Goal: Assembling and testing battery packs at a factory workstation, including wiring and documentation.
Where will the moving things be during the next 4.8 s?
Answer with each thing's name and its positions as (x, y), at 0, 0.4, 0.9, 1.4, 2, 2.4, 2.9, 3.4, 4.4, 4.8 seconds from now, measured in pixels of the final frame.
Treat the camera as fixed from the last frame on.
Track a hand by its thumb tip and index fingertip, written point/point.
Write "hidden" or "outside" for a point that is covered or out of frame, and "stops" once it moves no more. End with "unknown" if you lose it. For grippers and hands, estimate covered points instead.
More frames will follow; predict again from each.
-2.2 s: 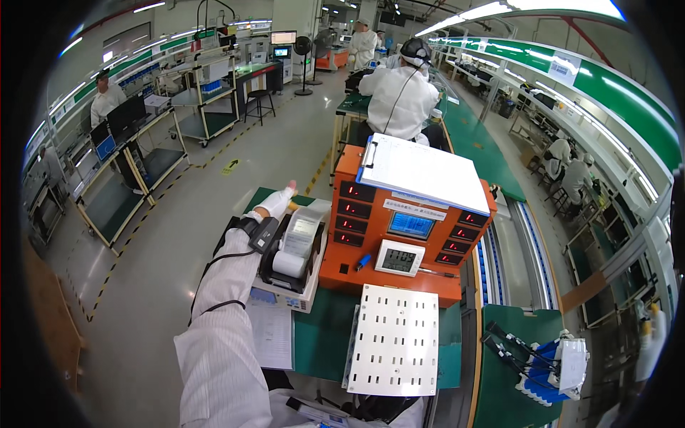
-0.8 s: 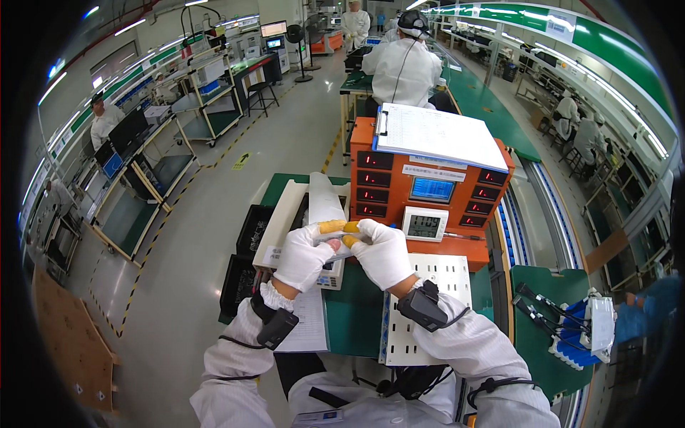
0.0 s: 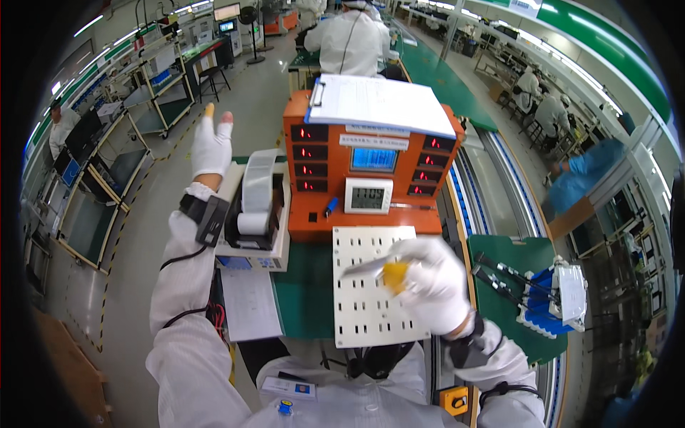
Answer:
battery pack with blue cells, white plates and black wires: (375, 289) (375, 289) (375, 289) (375, 289) (375, 289) (375, 289) (375, 289) (381, 280) (391, 299) (391, 299)
printed label sticker: (366, 267) (398, 277) (388, 273) (385, 281) (382, 282) (381, 278) (387, 284) (393, 290) stops
left hand: (233, 119)/(217, 111) (367, 284)/(362, 275) (362, 282)/(354, 283) (366, 287)/(354, 288) (364, 287)/(353, 288) (365, 284)/(354, 285) (343, 327)/(315, 304) (346, 334)/(350, 342) (327, 342)/(322, 313) (332, 344)/(328, 322)
right hand: (389, 280)/(391, 262) (411, 269)/(410, 263) (390, 262)/(391, 258) (387, 268)/(390, 259) (387, 269)/(391, 263) (387, 264)/(391, 259) (360, 290)/(361, 255) (375, 217)/(394, 232) (475, 299)/(458, 301) (451, 325)/(455, 303)

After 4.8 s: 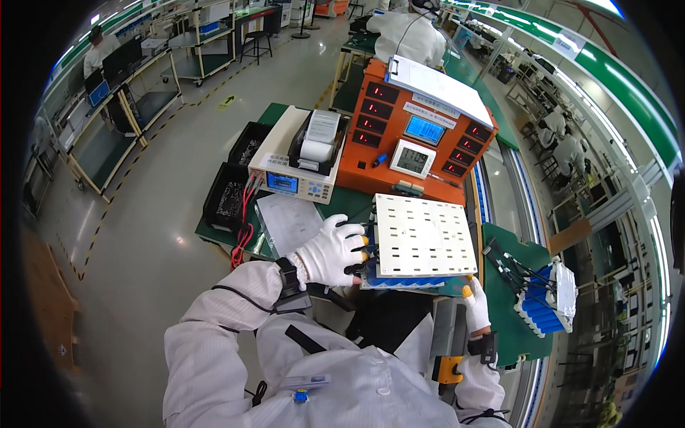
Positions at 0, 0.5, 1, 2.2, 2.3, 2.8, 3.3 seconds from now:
left hand: (357, 280)/(358, 256) (342, 259)/(332, 254) (355, 293)/(345, 286) (377, 290)/(370, 273) stops
right hand: (463, 285)/(466, 271) (451, 276)/(450, 268) (450, 279)/(447, 262) (413, 299)/(422, 249) (412, 296)/(421, 243) (439, 243)/(450, 211) (442, 258)/(441, 228)

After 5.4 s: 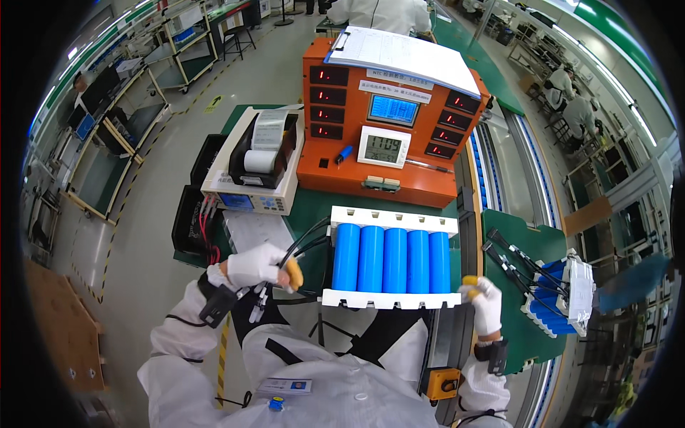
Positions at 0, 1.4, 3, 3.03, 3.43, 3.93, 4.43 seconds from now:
battery pack with blue cells, white plates and black wires: (392, 260) (399, 242) (380, 250) stops
left hand: (290, 284)/(297, 281) (351, 220)/(345, 230) (246, 246)/(244, 241) (243, 243)/(241, 237) (247, 257)/(244, 248) (238, 283)/(234, 281) (239, 280)/(238, 279)
right hand: (469, 290)/(464, 280) (461, 224)/(447, 242) (468, 303)/(463, 311) (467, 303)/(462, 311) (444, 309)/(442, 315) (416, 319)/(416, 323) (373, 336)/(377, 331)

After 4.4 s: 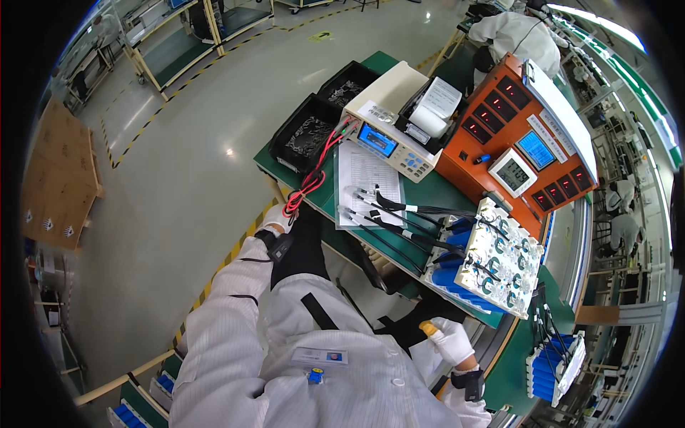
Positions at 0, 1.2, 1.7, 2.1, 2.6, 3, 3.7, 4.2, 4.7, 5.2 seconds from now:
red test lead with clip: (305, 188) (317, 256) (344, 273) (387, 278) (448, 234) (427, 239) (441, 242) stops
black test lead with clip: hidden (330, 308) (305, 271) (326, 246) (333, 209) (316, 222) (342, 259) (347, 256) (336, 228) (337, 221)
left hand: (296, 214)/(293, 212) (318, 276)/(328, 274) (312, 274)/(317, 271) (338, 251)/(337, 250) (341, 216)/(344, 212) (335, 235)/(337, 231) (365, 270)/(364, 266) (369, 263)/(369, 261) (352, 223)/(355, 231) (354, 211)/(351, 224)
right hand: (425, 327)/(425, 324) (337, 313)/(331, 284) (385, 305)/(383, 313) (470, 323)/(458, 283) (555, 263)/(515, 228) (516, 251)/(504, 232) (370, 284)/(371, 275) (375, 277)/(377, 269) (370, 282)/(380, 281) (367, 287)/(374, 284)

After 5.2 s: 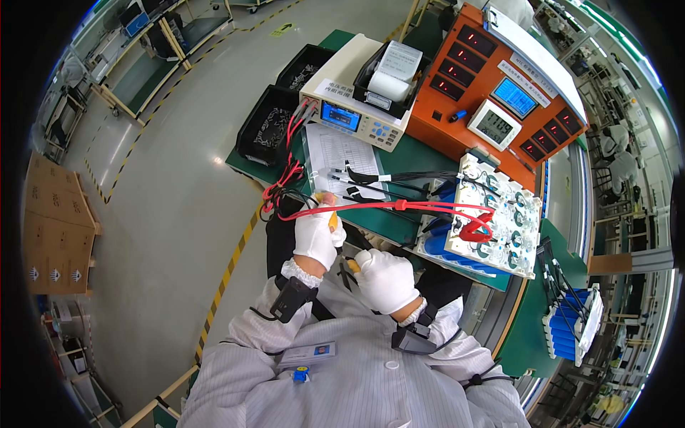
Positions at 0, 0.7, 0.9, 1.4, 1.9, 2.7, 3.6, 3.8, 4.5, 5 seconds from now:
red test lead with clip: (400, 204) (400, 204) (400, 204) (400, 204) (400, 204) (400, 204) (400, 204) (400, 204) (400, 204) (424, 202)
black test lead with clip: (314, 208) (322, 243) (324, 244) (323, 241) (348, 232) (332, 235) (324, 247) (322, 243) (304, 186) (311, 223)
left hand: (329, 194)/(328, 208) (311, 194)/(317, 195) (312, 193)/(317, 195) (308, 187)/(316, 197) (329, 210)/(329, 213) (357, 245)/(354, 240) (351, 257)/(349, 246) (348, 250)/(342, 246) (322, 194)/(317, 187) (324, 228)/(314, 226)
right hand: (358, 269)/(364, 265) (353, 278)/(359, 272) (354, 277)/(359, 273) (352, 274)/(357, 271) (376, 259)/(378, 254) (372, 262)/(373, 256) (364, 264)/(372, 260) (362, 263)/(372, 258) (435, 276)/(473, 255) (482, 230)/(502, 194)

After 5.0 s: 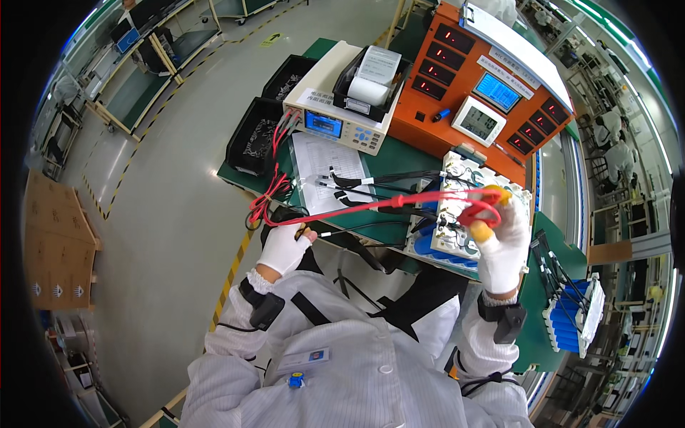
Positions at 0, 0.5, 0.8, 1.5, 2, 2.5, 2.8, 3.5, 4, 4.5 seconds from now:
red test lead with clip: (397, 201) (393, 186) (384, 181) stops
black test lead with clip: (301, 230) (301, 238) (304, 239) (326, 238) (322, 243) (326, 242) (322, 242) (325, 233) (335, 237) (329, 236)
left hand: (314, 234)/(304, 232) (317, 247)/(306, 241) (323, 247)/(319, 243) (349, 244)/(349, 241) (318, 190)/(323, 196) (316, 201)/(326, 205) (307, 197)/(319, 205) (295, 192)/(302, 198) (346, 232)/(347, 229) (357, 244)/(355, 243)
right hand: (464, 226)/(484, 189) (457, 201)/(472, 176) (454, 232)/(486, 206) (359, 255)/(359, 249) (351, 270)/(351, 261) (350, 269)/(352, 262) (351, 273)/(355, 267) (364, 265)/(366, 261) (370, 257)/(371, 250) (365, 260)/(363, 254)

